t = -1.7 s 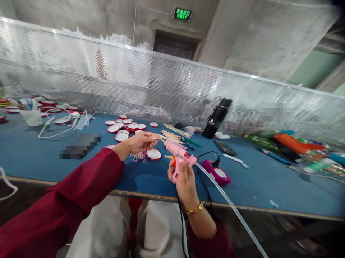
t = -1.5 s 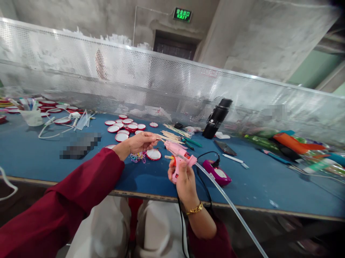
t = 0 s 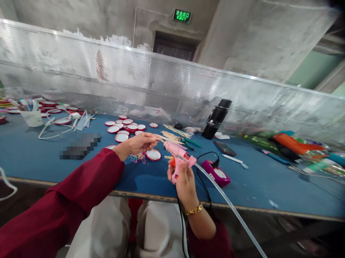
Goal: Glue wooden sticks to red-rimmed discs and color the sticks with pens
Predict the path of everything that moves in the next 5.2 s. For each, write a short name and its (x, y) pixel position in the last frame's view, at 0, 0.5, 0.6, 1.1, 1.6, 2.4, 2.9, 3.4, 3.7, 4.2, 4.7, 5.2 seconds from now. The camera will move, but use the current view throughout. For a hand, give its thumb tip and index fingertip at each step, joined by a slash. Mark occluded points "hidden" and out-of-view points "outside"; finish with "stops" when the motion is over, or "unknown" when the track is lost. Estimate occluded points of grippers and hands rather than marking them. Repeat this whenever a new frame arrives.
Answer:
pink hot glue gun: (178, 153) (178, 153) (178, 153) (179, 154) (180, 154) (258, 158) (224, 162) (231, 167) stops
thin wooden stick: (160, 140) (160, 140) (160, 140) (161, 139) (161, 139) (161, 137) (145, 126) (149, 125) (146, 123) (144, 122) (150, 127) (160, 136)
red-rimmed white disc: (153, 155) (153, 155) (153, 155) (153, 155) (153, 155) (153, 155) (153, 155) (153, 155) (153, 155) (152, 153) (154, 153) (163, 156)
left hand: (156, 140)/(159, 140) (157, 140)/(160, 139) (157, 140)/(159, 139) (156, 140)/(159, 139) (156, 139)/(158, 138) (153, 136)/(154, 135) (144, 124)/(146, 123) (146, 125)/(149, 125) (144, 123)/(146, 123) (142, 122)/(144, 121) (146, 128)/(150, 126) (151, 135)/(154, 136)
right hand: (183, 160)/(169, 162) (182, 160)/(169, 163) (183, 160)/(169, 162) (184, 160)/(170, 162) (186, 161)/(170, 158) (258, 167)/(257, 160) (237, 169)/(232, 162) (236, 161)/(235, 152) (204, 150)/(202, 143) (146, 158)/(158, 154) (149, 157)/(158, 152) (162, 166)/(170, 149)

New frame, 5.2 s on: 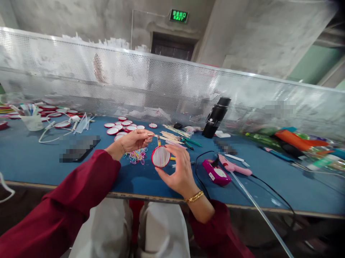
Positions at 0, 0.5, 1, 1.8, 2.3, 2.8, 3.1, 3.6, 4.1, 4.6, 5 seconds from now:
red-rimmed white disc: (161, 156) (157, 159) (157, 159) (157, 159) (156, 159) (156, 159) (156, 158) (156, 159) (165, 150) (158, 145) (155, 143)
left hand: (148, 136)/(152, 137) (150, 139)/(154, 138) (151, 141)/(154, 139) (151, 141)/(154, 140) (151, 141)/(155, 140) (151, 141)/(155, 140) (151, 141)/(156, 139) (151, 141)/(156, 140) (154, 138)/(158, 139) (157, 141)/(160, 142) (157, 138)/(158, 140)

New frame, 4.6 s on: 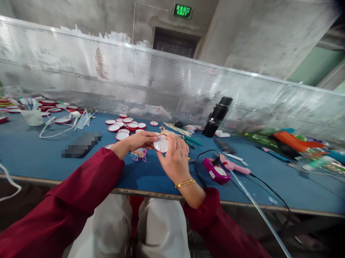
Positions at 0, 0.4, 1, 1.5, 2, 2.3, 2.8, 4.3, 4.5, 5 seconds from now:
red-rimmed white disc: (161, 143) (158, 141) (157, 145) (158, 147) (158, 147) (158, 147) (158, 146) (156, 134) stops
left hand: (160, 139)/(163, 140) (159, 136)/(160, 138) (161, 140)/(160, 143) (160, 142)/(157, 145) (160, 142)/(157, 145) (160, 142)/(158, 145) (160, 141)/(159, 144) (152, 133)/(148, 138) stops
right hand: (161, 149)/(165, 137) (165, 140)/(170, 129) (166, 131)/(162, 133) (165, 132)/(163, 133) (165, 132)/(162, 134) (165, 132)/(163, 133) (167, 132)/(163, 133) (162, 135)/(161, 137) stops

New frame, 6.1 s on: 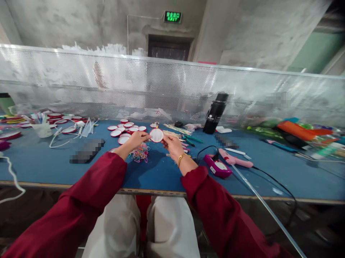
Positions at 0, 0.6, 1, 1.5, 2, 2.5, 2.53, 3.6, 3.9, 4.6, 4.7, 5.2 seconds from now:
red-rimmed white disc: (156, 135) (153, 136) (151, 138) (152, 137) (154, 135) (154, 138) (154, 138) (154, 138) (158, 131) (155, 122) stops
left hand: (153, 137)/(146, 142) (153, 135)/(153, 131) (152, 133)/(152, 131) (152, 132)/(151, 132) (151, 132)/(153, 132) (149, 131)/(152, 134) (148, 131)/(152, 134) (148, 132)/(151, 134) (140, 124)/(141, 124) (141, 125)/(143, 125) stops
right hand: (162, 135)/(161, 137) (159, 137)/(157, 138) (158, 138)/(156, 138) (158, 138)/(156, 138) (156, 139)/(159, 130) (151, 145)/(158, 134) (151, 145)/(157, 134) (152, 144)/(158, 135) (155, 135)/(162, 131) (154, 125)/(158, 121) stops

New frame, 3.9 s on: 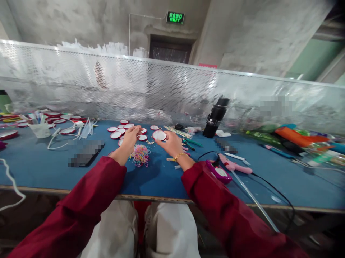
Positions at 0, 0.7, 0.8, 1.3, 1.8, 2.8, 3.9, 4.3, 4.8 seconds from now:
red-rimmed white disc: (159, 135) (156, 124) stops
red-rimmed white disc: hidden (116, 155) (116, 155) (116, 155) (116, 155) (116, 155) (149, 136) (160, 134) (159, 133)
left hand: (141, 127)/(142, 127) (142, 128)/(144, 129) (143, 128)/(145, 129) (145, 127)/(146, 128) (145, 128)/(146, 128) (123, 122)/(125, 124) (144, 133)/(145, 128) (148, 146)/(149, 146) (143, 155)/(148, 148)
right hand: (156, 139)/(162, 134) (154, 127)/(159, 123) (154, 127)/(158, 123) (154, 129)/(160, 123) (152, 128)/(159, 123) (160, 152)/(158, 151) (153, 135)/(152, 135) (165, 133)/(164, 134) (164, 133)/(163, 134)

